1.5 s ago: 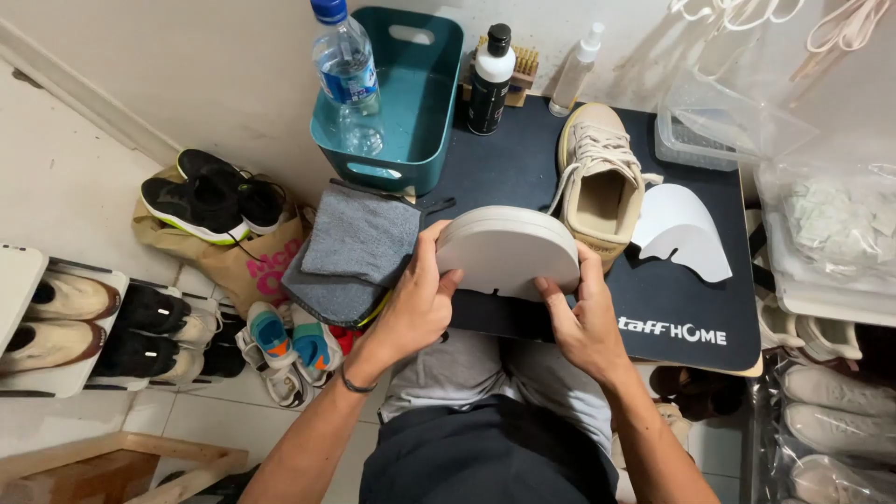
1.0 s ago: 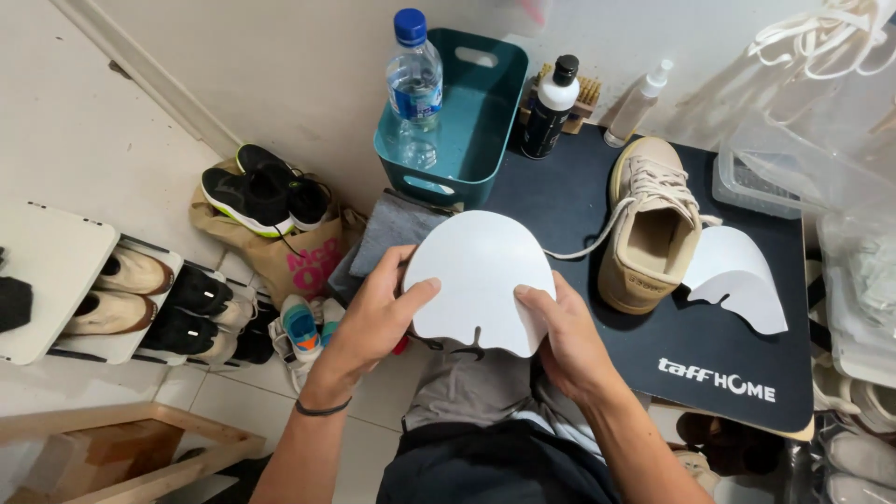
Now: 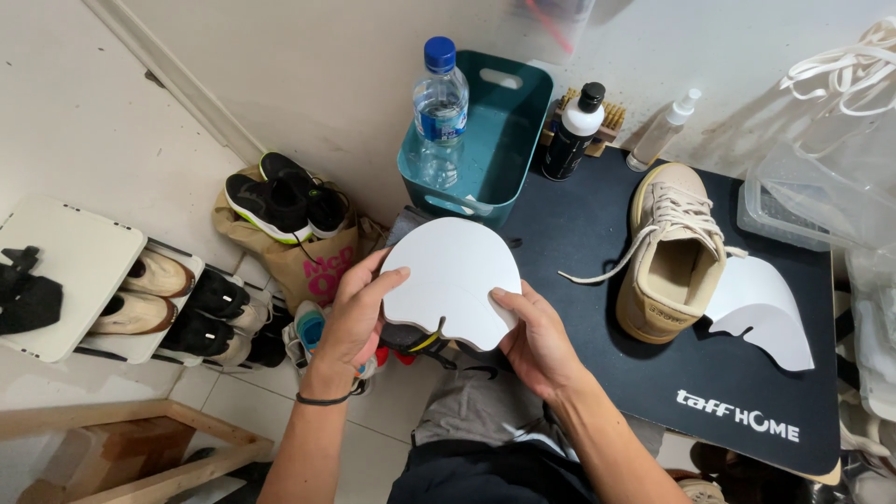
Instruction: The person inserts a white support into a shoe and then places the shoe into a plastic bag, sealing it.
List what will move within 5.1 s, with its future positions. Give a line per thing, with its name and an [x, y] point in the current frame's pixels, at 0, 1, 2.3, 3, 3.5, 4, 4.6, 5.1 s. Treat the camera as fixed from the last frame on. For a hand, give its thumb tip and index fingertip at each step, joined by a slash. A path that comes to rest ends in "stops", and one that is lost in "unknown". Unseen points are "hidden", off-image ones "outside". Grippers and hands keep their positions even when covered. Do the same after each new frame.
stack of white shoe supports: [451, 281] [412, 258] stops
clear zip bag of silica packets: [879, 325] [879, 325] outside outside outside outside outside [628, 500]
left hand: [415, 266]/[415, 244] [595, 276]/[585, 284] outside outside outside outside outside outside
right hand: [493, 289]/[482, 275] [733, 332]/[724, 359] outside outside outside outside outside outside

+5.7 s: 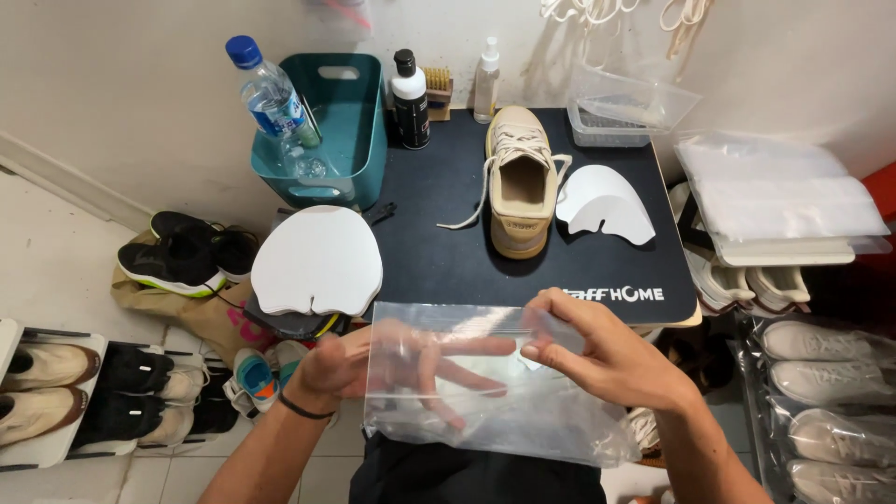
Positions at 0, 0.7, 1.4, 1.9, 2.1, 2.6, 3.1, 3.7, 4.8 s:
clear zip bag of silica packets: [497, 388] [495, 409] [487, 381] [489, 388] [484, 382] [485, 385] [497, 374] [503, 385] [529, 433]
left hand: [331, 345]/[419, 398] [505, 375]/[485, 372] [509, 299]/[484, 316] [540, 346]/[514, 359] [542, 330]/[516, 343] [557, 349]/[535, 359] [532, 298]/[501, 304] [547, 293]/[550, 309] [502, 329]/[531, 338]
right hand: [523, 345]/[527, 343] [530, 367]/[542, 362] [524, 383]/[521, 350] [525, 383]/[547, 371] [551, 358]/[556, 343] [563, 370]/[559, 354] [566, 390]/[567, 381] outside/[513, 451] [499, 413]/[489, 389]

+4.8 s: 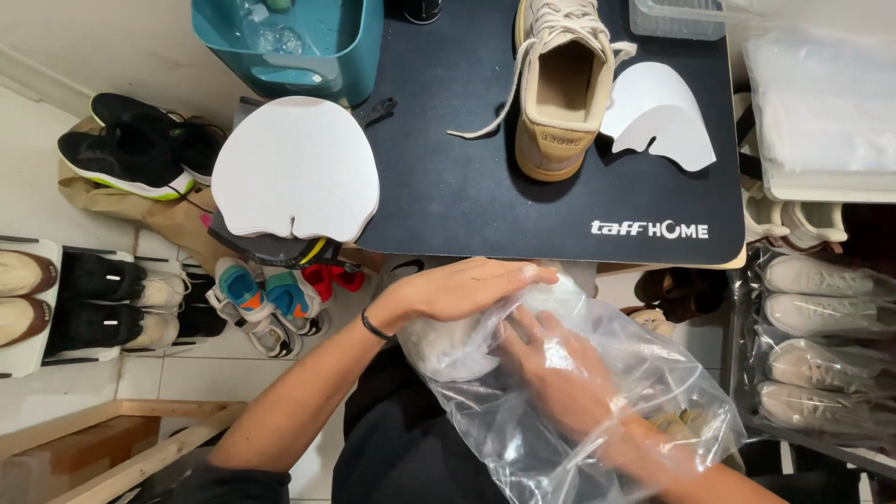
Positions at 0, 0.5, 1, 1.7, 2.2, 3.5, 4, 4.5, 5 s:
clear zip bag of silica packets: [546, 381] [538, 374] [544, 367] [550, 369] [549, 352] [552, 310] stops
bunch of silica gel packets: hidden hidden hidden [583, 407] [598, 325] [534, 129] [521, 123] [501, 136] [507, 135]
few white silica gel packets: hidden hidden hidden hidden hidden [570, 88] [588, 45] [563, 72] [563, 58]
left hand: [532, 270]/[558, 277] [518, 254]/[555, 278] [511, 254]/[547, 279] [509, 259]/[545, 277] [568, 329]/[558, 322] [525, 92]/[557, 94] [514, 97]/[531, 106] [497, 107]/[514, 119] [517, 113]/[529, 125]
right hand: [510, 352]/[501, 328] [513, 331]/[495, 320] [528, 337]/[519, 343] [597, 402]/[579, 393] [604, 313]/[594, 312] [568, 101]/[578, 108] [587, 63]/[607, 63] [610, 47]/[598, 39] [551, 100]/[571, 132]

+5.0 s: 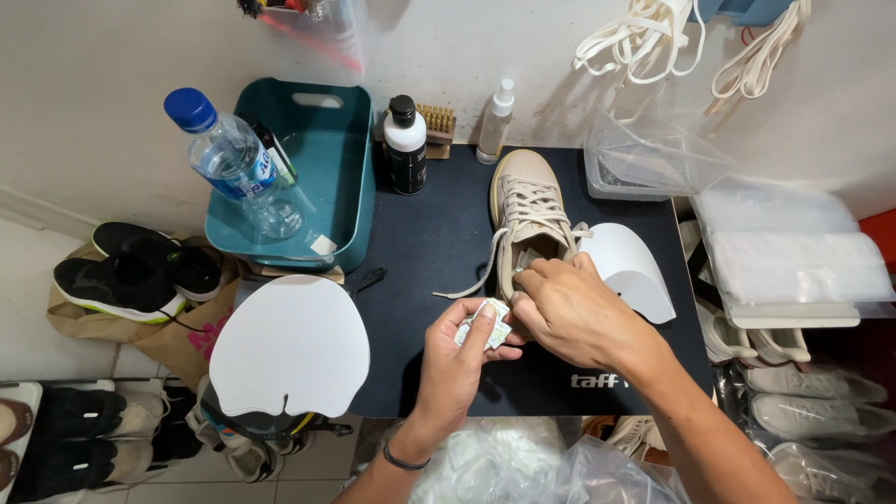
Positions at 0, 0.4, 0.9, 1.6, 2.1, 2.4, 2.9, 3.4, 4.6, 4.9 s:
bunch of silica gel packets: [484, 325] [468, 322] [459, 307] [468, 323] [473, 331] [488, 329] [524, 339] [533, 350] [485, 364] [476, 366]
few white silica gel packets: [529, 262] [522, 284] hidden hidden hidden hidden hidden hidden hidden hidden
white silica gel packet: hidden hidden hidden hidden hidden hidden hidden [524, 316] [576, 303] [576, 303]
left hand: [492, 309]/[504, 313] [475, 305]/[489, 312] [448, 291]/[469, 286] [453, 302]/[473, 298] [459, 304]/[478, 301] [477, 303]/[494, 308] [505, 303]/[516, 319] [510, 311]/[518, 310] [445, 355]/[467, 337] [470, 365]/[479, 338]
right hand: [522, 293]/[541, 317] [532, 299]/[537, 293] [543, 298]/[527, 278] [529, 305]/[539, 322] [543, 301]/[550, 315] [555, 278]/[543, 285] [526, 313]/[523, 305] [526, 308]/[532, 319] [638, 288]/[620, 279] [672, 271]/[676, 254]

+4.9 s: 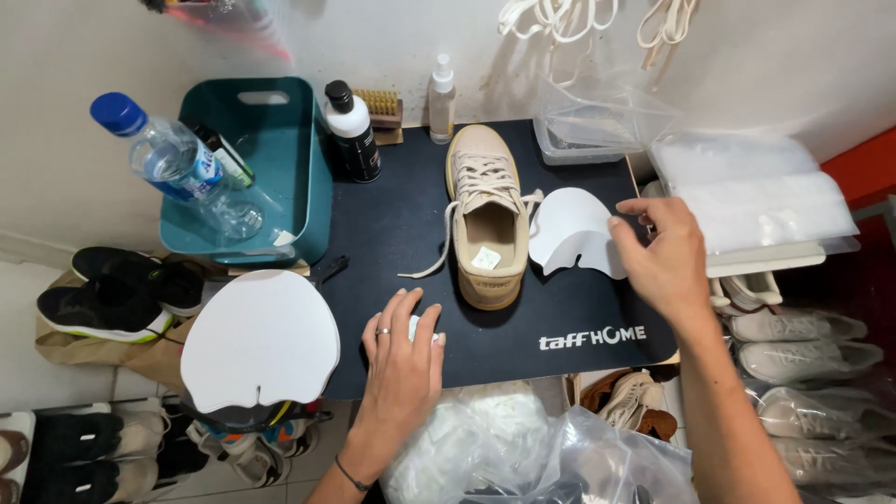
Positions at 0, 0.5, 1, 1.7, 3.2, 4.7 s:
curved white shoe support: [577, 231] [580, 220] [575, 216] [570, 253] [528, 236] hidden
beige sneaker: [486, 217] [486, 217] [491, 216] [494, 223] [496, 216] [502, 228]
bunch of silica gel packets: [416, 330] [437, 321] stops
left hand: [434, 339]/[439, 312] [456, 295]/[453, 260] [492, 204]/[492, 184] [507, 205]/[487, 211] [506, 213]/[491, 217] [516, 252]/[477, 230]
right hand: [615, 225]/[619, 209] [543, 262]/[615, 211] [538, 262]/[619, 203] [591, 332]/[593, 229] [485, 277]/[545, 204] [548, 248]/[552, 232]

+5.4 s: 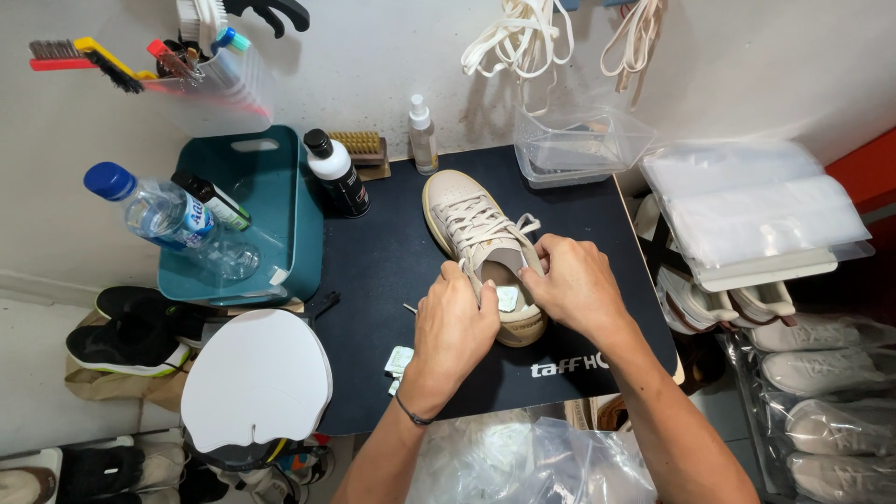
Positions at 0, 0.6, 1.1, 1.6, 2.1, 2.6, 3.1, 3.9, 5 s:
left hand: [483, 286]/[461, 279] [470, 282]/[460, 285] [482, 293]/[459, 284] [473, 287]/[458, 287] [467, 275]/[455, 280] [471, 273]/[454, 278] [451, 282]/[437, 277] [485, 266]/[478, 270] [494, 244]/[495, 238]
right hand: [528, 272]/[534, 268] [524, 265]/[541, 272] [527, 272]/[535, 269] [526, 269]/[535, 265] [521, 263]/[539, 270] [514, 257]/[538, 271] [532, 241]/[522, 201] [508, 270]/[505, 266] [510, 246]/[515, 232]

